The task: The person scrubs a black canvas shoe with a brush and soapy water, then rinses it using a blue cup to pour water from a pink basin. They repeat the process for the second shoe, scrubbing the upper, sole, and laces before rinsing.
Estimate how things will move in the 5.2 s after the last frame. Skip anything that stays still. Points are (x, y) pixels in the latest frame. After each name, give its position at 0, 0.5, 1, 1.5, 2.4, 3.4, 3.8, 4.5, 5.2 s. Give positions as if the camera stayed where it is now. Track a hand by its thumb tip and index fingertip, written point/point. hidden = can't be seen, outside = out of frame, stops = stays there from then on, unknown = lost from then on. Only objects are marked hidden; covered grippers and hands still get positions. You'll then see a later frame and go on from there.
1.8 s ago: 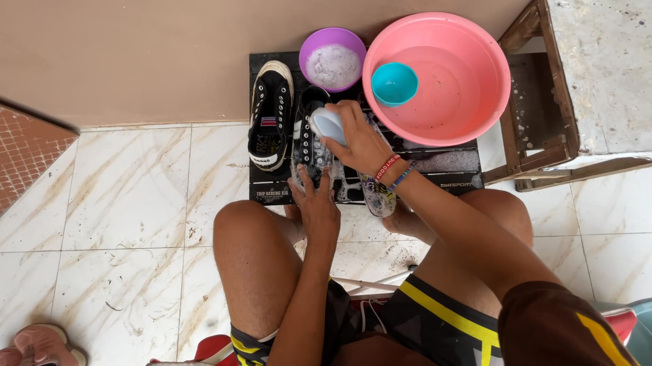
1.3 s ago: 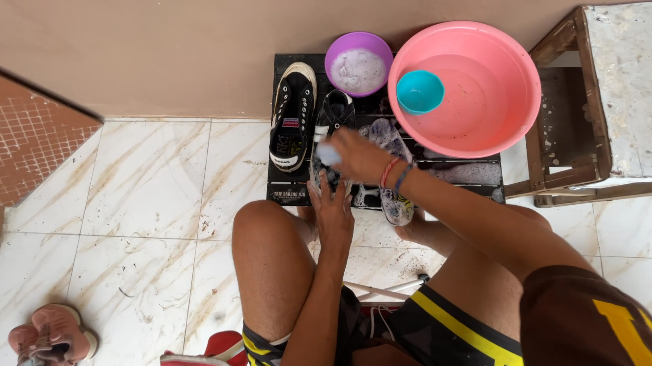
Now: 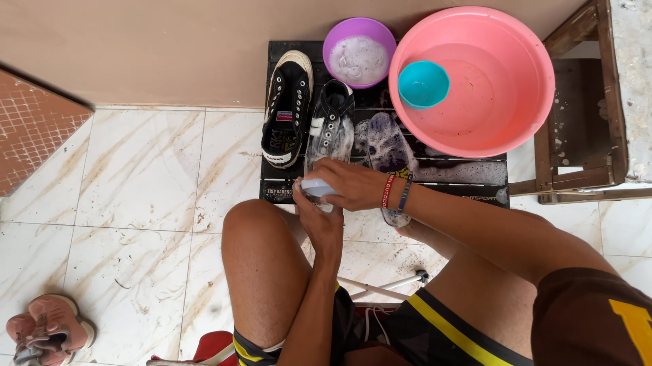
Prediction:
black canvas shoe: (331, 140) (329, 153) (330, 148) (331, 147) (329, 149) (333, 149) (335, 150) (331, 159) (325, 169)
pale blue scrub brush: (318, 187) (326, 147) (335, 121) (332, 112) (329, 112) (374, 132) (412, 190) (420, 182) (431, 180)
left hand: (337, 191)/(296, 178) (346, 194)/(301, 176) (343, 192)/(302, 175) (344, 192)/(306, 175) (346, 193)/(310, 176) (354, 193)/(308, 167) (354, 195)/(309, 165) (345, 197)/(288, 167) (351, 175)/(302, 135)
right hand: (319, 197)/(307, 178) (330, 159)/(322, 138) (338, 134)/(335, 110) (336, 124)/(330, 99) (331, 124)/(334, 109) (368, 157)/(386, 125) (407, 212)/(418, 179) (409, 173)/(430, 182) (437, 176)/(444, 177)

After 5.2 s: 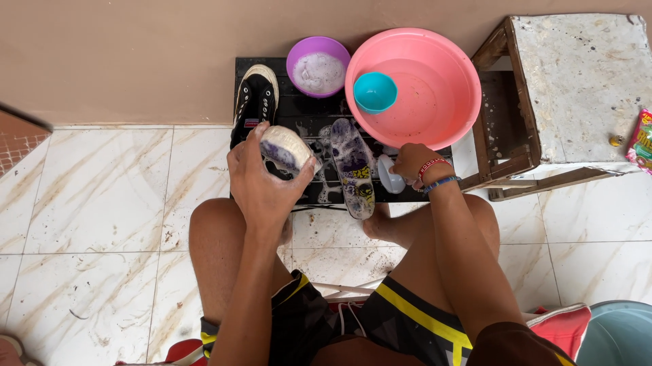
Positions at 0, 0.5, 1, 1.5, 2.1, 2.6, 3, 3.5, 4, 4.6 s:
black canvas shoe: (288, 155) (289, 131) (292, 129) (292, 125) (286, 128) (287, 128) (294, 127) (294, 128) (296, 120) (297, 123)
blue plastic cup: (375, 91) (375, 91) (375, 91) (395, 92) (379, 107) (364, 86) (317, 56) (310, 47) (318, 47) (334, 77)
left hand: (312, 160)/(266, 124) (295, 138)/(265, 81) (283, 112)/(268, 74) (279, 108)/(269, 76) (269, 108)/(269, 78) (268, 101)/(270, 73) (280, 103)/(276, 73) (280, 101)/(277, 70) (298, 105)/(283, 73) (290, 101)/(282, 71)
right hand: (394, 170)/(400, 172) (392, 123)/(394, 122) (396, 93)/(406, 88) (414, 94)/(417, 94) (391, 112)/(393, 104) (385, 95)/(378, 86) (347, 64)/(329, 42) (340, 51)/(328, 35) (348, 54)/(338, 33) (361, 86)/(356, 60)

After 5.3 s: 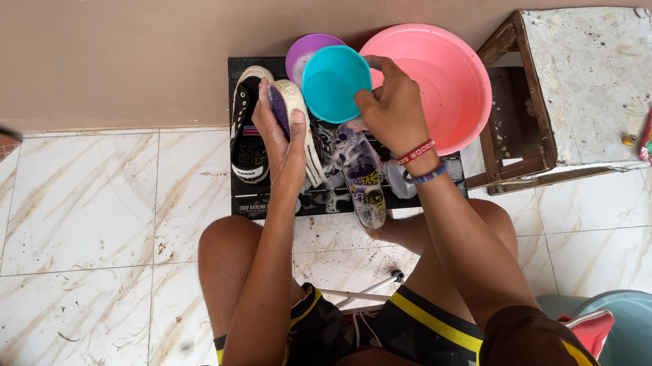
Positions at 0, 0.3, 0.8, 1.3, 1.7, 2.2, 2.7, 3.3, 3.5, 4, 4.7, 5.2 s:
black canvas shoe: (304, 134) (307, 134) (306, 134) (305, 132) (320, 128) (319, 129) (322, 137) (315, 138) (305, 140) (287, 136) (290, 144) (295, 144)
blue plastic cup: (336, 83) (352, 90) (356, 103) (363, 88) (342, 50) (350, 51) (364, 95) (347, 113) (344, 116) (340, 121) (346, 123) (353, 127)
left hand: (294, 114)/(263, 83) (296, 114)/(268, 83) (291, 112)/(264, 78) (332, 132)/(275, 84) (352, 142)/(280, 83) (323, 152)/(298, 83) (312, 130)/(300, 86) (296, 114)/(271, 88) (281, 112)/(257, 89) (272, 110)/(226, 91) (264, 115)/(235, 102) (276, 128)/(250, 111)
right hand: (367, 95)/(364, 63) (380, 103)/(378, 71) (384, 113)/(383, 85) (390, 99)/(390, 70) (380, 72)/(368, 26) (384, 67)/(376, 24) (392, 109)/(389, 76) (370, 126)/(369, 92) (367, 129)/(364, 96) (363, 134)/(361, 101) (373, 131)/(366, 102) (379, 134)/(373, 108)

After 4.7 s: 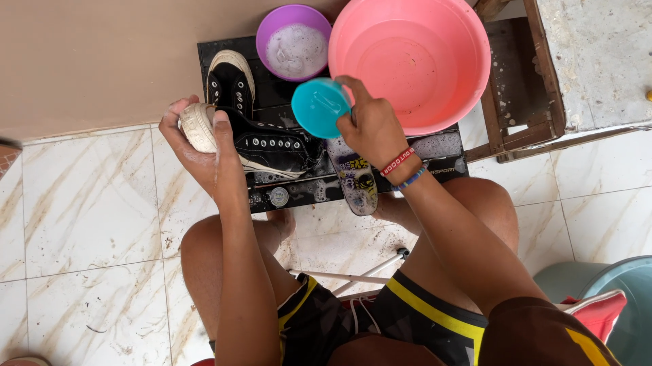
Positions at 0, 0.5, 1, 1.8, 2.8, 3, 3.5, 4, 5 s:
black canvas shoe: (253, 142) (256, 142) (275, 144) (304, 148) (310, 154) (286, 160) (257, 154) (249, 152) (296, 138)
blue plastic cup: (321, 108) (328, 111) (313, 102) (364, 66) (392, 52) (370, 68) (320, 73) (374, 40) (414, 86)
left hand: (217, 114)/(183, 103) (231, 128)/(198, 113) (264, 146)/(235, 124) (310, 160)/(291, 136) (304, 169)/(271, 147) (247, 154)/(223, 131) (224, 140)/(200, 128) (210, 132)/(184, 121) (314, 140)/(236, 82)
right hand: (351, 114)/(341, 81) (358, 117)/(350, 88) (337, 119)/(324, 81) (387, 81)/(385, 42) (409, 67)/(406, 31) (392, 77)/(381, 40) (353, 79)/(340, 48) (401, 49)/(405, 23) (334, 173)/(339, 164)

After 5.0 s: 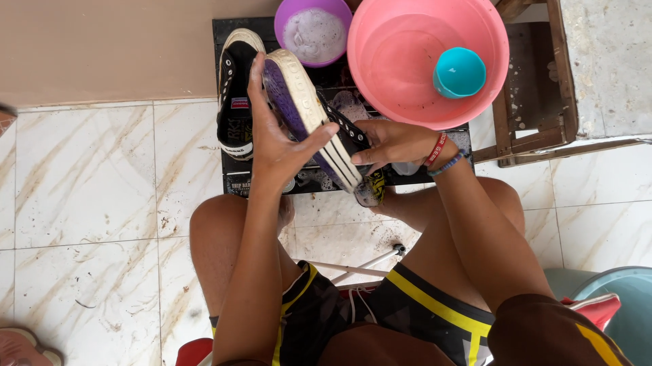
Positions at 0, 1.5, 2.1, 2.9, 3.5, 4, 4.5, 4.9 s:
black canvas shoe: (314, 120) (324, 107) (322, 105) (281, 122) (280, 124) (271, 124) stops
patterned shoe insole: (370, 187) (370, 187) (370, 187) (353, 142) (339, 130) (326, 98) (331, 94) (325, 108)
left hand: (335, 122)/(261, 55) (320, 104)/(282, 83) (317, 104)/(275, 81) (279, 112)/(244, 89) (279, 112)/(248, 90) (261, 104)/(222, 94) stops
right hand: (348, 159)/(352, 151) (344, 107)/(358, 133) (343, 106)/(366, 130) (336, 150)/(354, 147) (333, 150)/(330, 146) (328, 127)/(343, 135) (334, 125)/(348, 135) (341, 126)/(351, 130)

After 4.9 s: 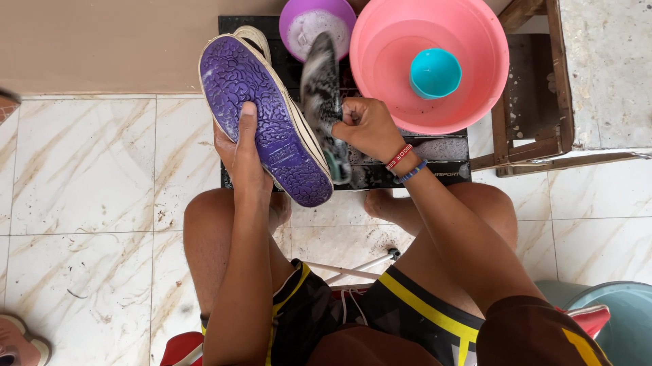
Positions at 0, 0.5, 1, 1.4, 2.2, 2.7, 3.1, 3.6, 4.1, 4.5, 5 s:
black canvas shoe: (266, 119) (280, 127) (300, 145) (313, 147) (316, 139) (315, 140) (310, 142) (319, 145) stops
patterned shoe insole: (325, 107) (338, 141) (350, 135) (327, 132) (344, 133) (344, 147) (352, 148) (343, 132) (352, 132) (347, 131) (347, 139)
left hand: (257, 99)/(222, 91) (279, 112)/(255, 99) (307, 134)/(266, 118) (309, 128)/(274, 115) (318, 133)/(271, 120) (305, 131)/(292, 136) (298, 137)/(288, 129) (308, 141)/(296, 132) (325, 172)/(302, 139) (324, 185)/(313, 142) (332, 169)/(340, 144)
right hand: (339, 125)/(350, 129) (342, 134)/(344, 125) (342, 142)/(340, 133) (329, 149)/(324, 123) (313, 150)/(317, 116) (338, 123)/(346, 116) (347, 134)/(353, 127) (330, 135)/(329, 128) (336, 136)/(335, 120) (333, 145)/(341, 142) (344, 133)/(340, 130)

